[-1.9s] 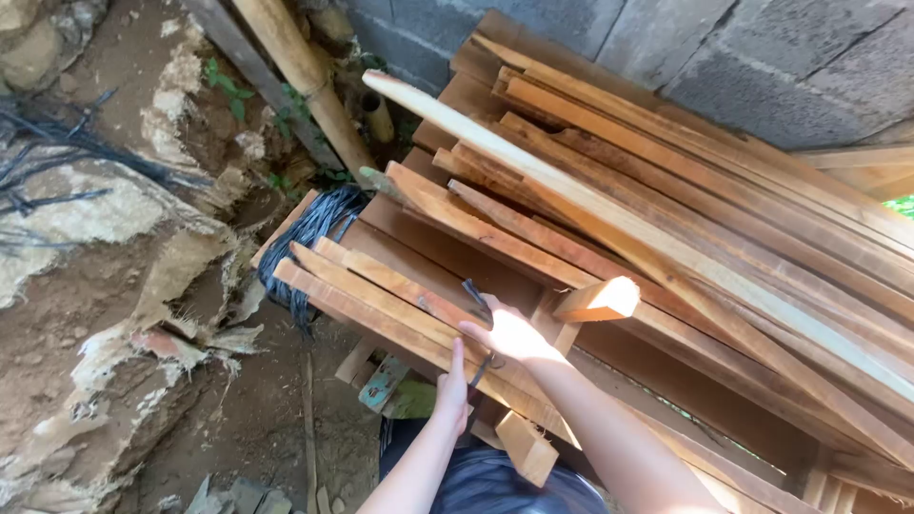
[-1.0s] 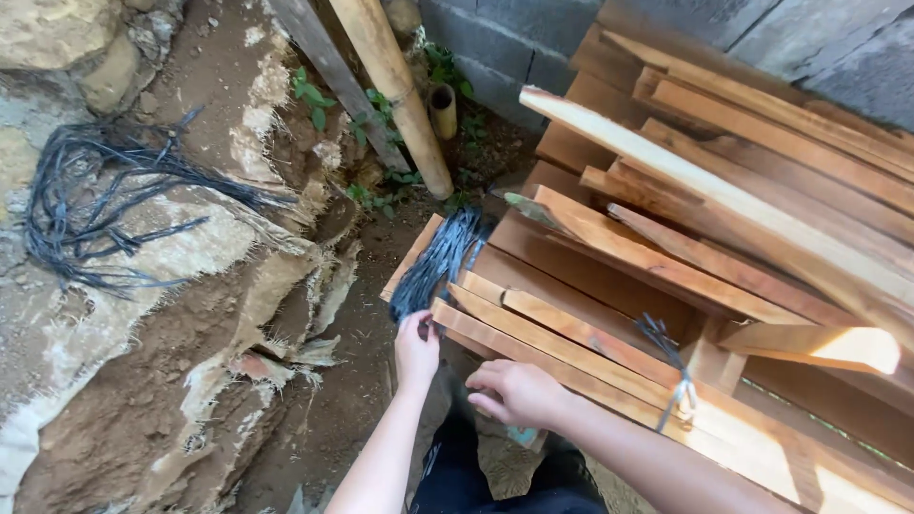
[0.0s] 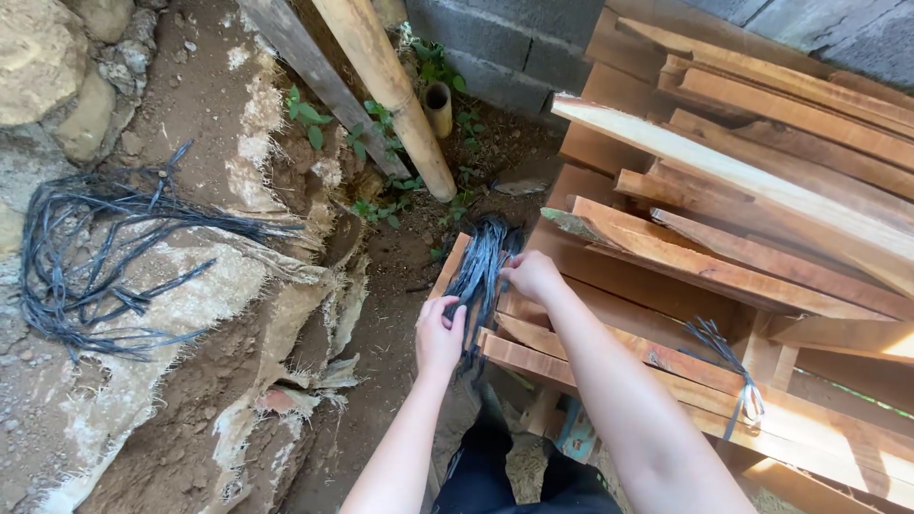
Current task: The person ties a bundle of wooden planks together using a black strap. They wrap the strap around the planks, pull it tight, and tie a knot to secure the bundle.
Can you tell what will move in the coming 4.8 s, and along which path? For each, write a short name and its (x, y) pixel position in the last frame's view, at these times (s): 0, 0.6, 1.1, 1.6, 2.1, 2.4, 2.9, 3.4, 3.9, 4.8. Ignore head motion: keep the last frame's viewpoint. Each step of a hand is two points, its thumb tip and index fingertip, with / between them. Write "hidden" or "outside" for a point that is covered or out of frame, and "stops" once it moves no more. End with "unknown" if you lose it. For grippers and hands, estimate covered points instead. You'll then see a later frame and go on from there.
black strap: (500, 268) (492, 264) (554, 204) (852, 354) outside outside outside outside outside outside
bundle of wooden planks: (835, 443) (835, 443) (835, 443) (835, 443) (835, 443) (835, 443) (835, 443) (795, 479) (787, 479) (811, 482)
left hand: (463, 311)/(457, 303) (483, 300)/(488, 293) (466, 300)/(481, 292) (542, 311)/(543, 303) (711, 424)/(679, 367) (702, 408)/(656, 353) outside/(899, 473) outside/(910, 496) outside/(893, 493) outside
right hand: (498, 274)/(505, 274) (489, 272)/(492, 265) (557, 221)/(534, 215) (840, 343)/(822, 357) (913, 479)/outside outside/(910, 507) outside outside outside outside

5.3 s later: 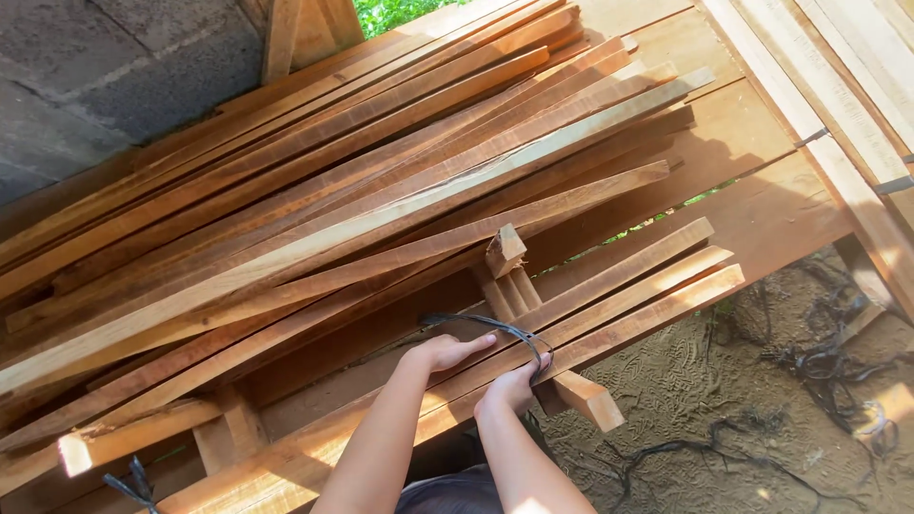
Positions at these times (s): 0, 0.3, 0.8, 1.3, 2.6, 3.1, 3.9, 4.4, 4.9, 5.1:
black strap: (533, 347) (538, 346) (529, 346) (530, 351) (543, 350) (546, 371) (542, 388) (520, 425) (560, 427) (562, 434)
left hand: (497, 341)/(464, 359) (500, 351)/(473, 342) (494, 366)/(467, 345) (497, 373)/(470, 341) (480, 410)/(455, 339) (482, 413)/(459, 336) (478, 401)/(453, 348) (483, 399)/(457, 343) (479, 405)/(456, 346) (477, 411)/(453, 351)
right hand: (544, 332)/(512, 368) (540, 334)/(512, 364) (526, 338)/(516, 364) (521, 338)/(514, 363) (540, 329)/(518, 356) (522, 385)/(527, 397) (529, 395)/(531, 375) (542, 438)/(539, 447) (587, 444)/(583, 440) (590, 455)/(585, 451)

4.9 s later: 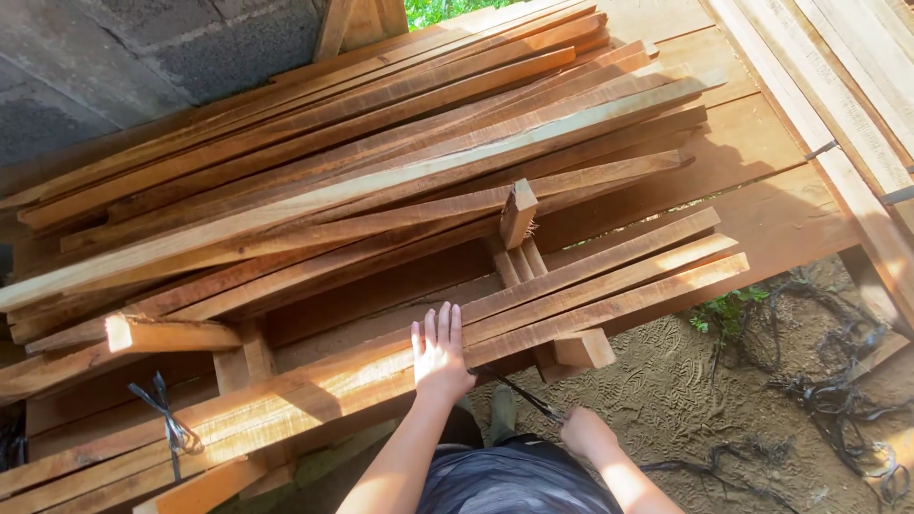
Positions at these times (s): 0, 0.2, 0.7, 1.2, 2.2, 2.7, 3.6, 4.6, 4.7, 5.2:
black strap: (546, 410) (546, 416) (557, 424) (536, 407) (458, 295) (447, 283) (450, 335) (475, 313) (475, 312) (467, 308)
left hand: (469, 373)/(452, 306) (467, 377)/(449, 308) (467, 371)/(447, 309) (461, 371)/(446, 308) (463, 308)/(453, 322) (449, 297)/(448, 312) (452, 317)/(451, 297) (442, 304)/(465, 312) (442, 297)/(467, 309) (453, 299)/(469, 314)
right hand: (570, 426)/(567, 425) (571, 436)/(568, 435) (575, 447)/(570, 444) (541, 420)/(541, 411) (464, 376)/(457, 383) (476, 344)/(458, 369) (510, 322)/(486, 339) (463, 252)/(455, 282) (458, 244)/(451, 268) (524, 280)/(501, 282)

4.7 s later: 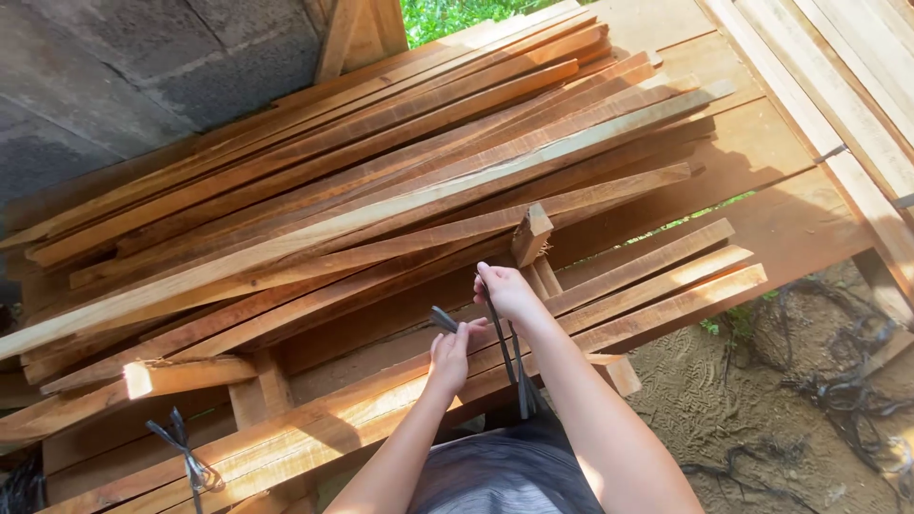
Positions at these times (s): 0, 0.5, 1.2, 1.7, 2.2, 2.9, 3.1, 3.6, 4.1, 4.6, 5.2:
black strap: (500, 331) (491, 326) (477, 294) (478, 297) (468, 298) (472, 300) (473, 299) (469, 302) (474, 302) (473, 300) (471, 294)
left hand: (465, 317)/(490, 327) (476, 318)/(493, 333) (490, 304)/(487, 318) (484, 301)/(487, 312) (450, 277)/(469, 285) (482, 304)/(483, 318) (479, 304)/(485, 315) (482, 317)/(484, 318) (485, 311)/(487, 310) (484, 309)/(486, 312) (475, 291)/(485, 307)
right hand: (479, 263)/(474, 288) (548, 296)/(523, 297) (475, 334)/(481, 339) (480, 315)/(483, 336) (482, 315)/(473, 320) (489, 309)/(478, 310) (491, 307)/(479, 309) (484, 316)/(498, 314) (494, 323)/(479, 309) (488, 332)/(481, 331) (480, 309)/(475, 311)

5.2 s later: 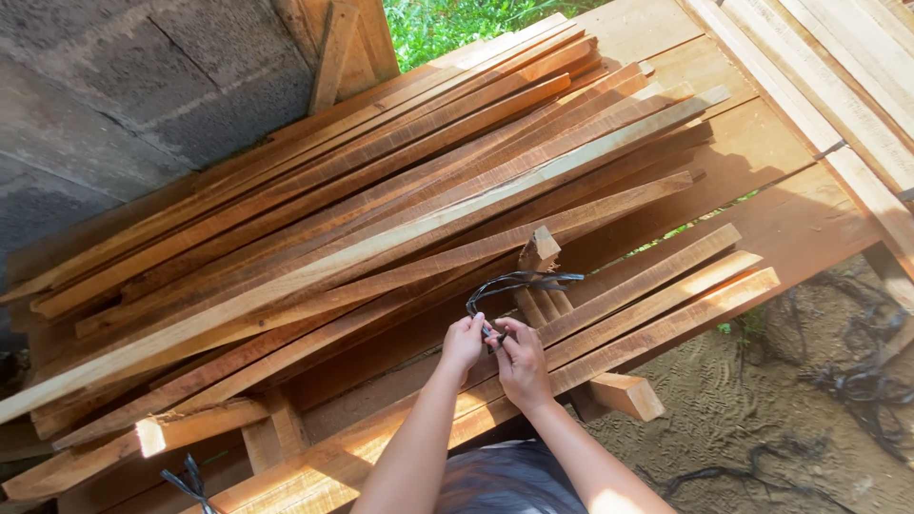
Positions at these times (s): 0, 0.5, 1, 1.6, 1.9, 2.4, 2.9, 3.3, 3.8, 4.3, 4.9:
black strap: (481, 321) (483, 332) (485, 327) (485, 332) (484, 339) (489, 342) (489, 328) (484, 332) (481, 339) stops
left hand: (485, 316)/(496, 331) (485, 317)/(489, 334) (482, 323)/(487, 345) (490, 340)/(491, 346) (509, 423)/(479, 356) (485, 383)/(482, 354) (483, 334)/(482, 348) (477, 322)/(486, 335) (477, 322)/(486, 337) (488, 345)/(488, 353) (472, 320)/(479, 332)
right hand: (493, 340)/(487, 342) (498, 362)/(499, 359) (499, 346)/(501, 365) (497, 350)/(494, 349) (495, 352)/(494, 357) (497, 352)/(495, 356) (496, 349)/(493, 347) (492, 357)/(488, 359) stops

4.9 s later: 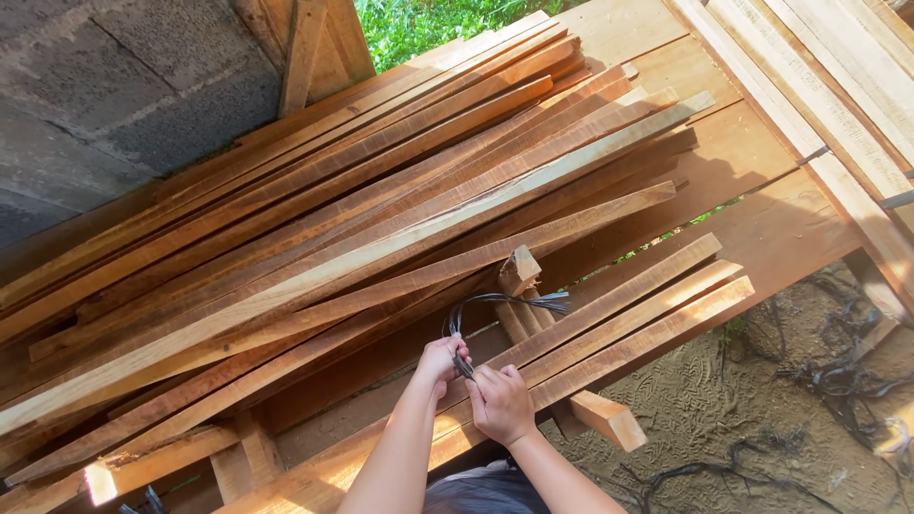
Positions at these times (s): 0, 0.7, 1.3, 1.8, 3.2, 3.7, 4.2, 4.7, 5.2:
black strap: (458, 354) (464, 353) (459, 359) (464, 352) (465, 359) (464, 352) (463, 353) (463, 356) (440, 351)
left hand: (456, 334)/(463, 346) (475, 369)/(478, 368) (473, 368)/(472, 369) (469, 349)/(476, 362) (477, 370)/(479, 366) (468, 348)/(476, 361) (467, 333)/(473, 346) (459, 331)/(470, 344) (419, 328)/(431, 334)
right hand: (470, 381)/(468, 380) (469, 385)/(470, 387) (469, 386)/(468, 383) (468, 385)/(469, 387) (467, 390)/(468, 390) (465, 387)/(468, 389) (465, 382)/(467, 378) (465, 387)/(467, 388) (469, 352)/(478, 339)

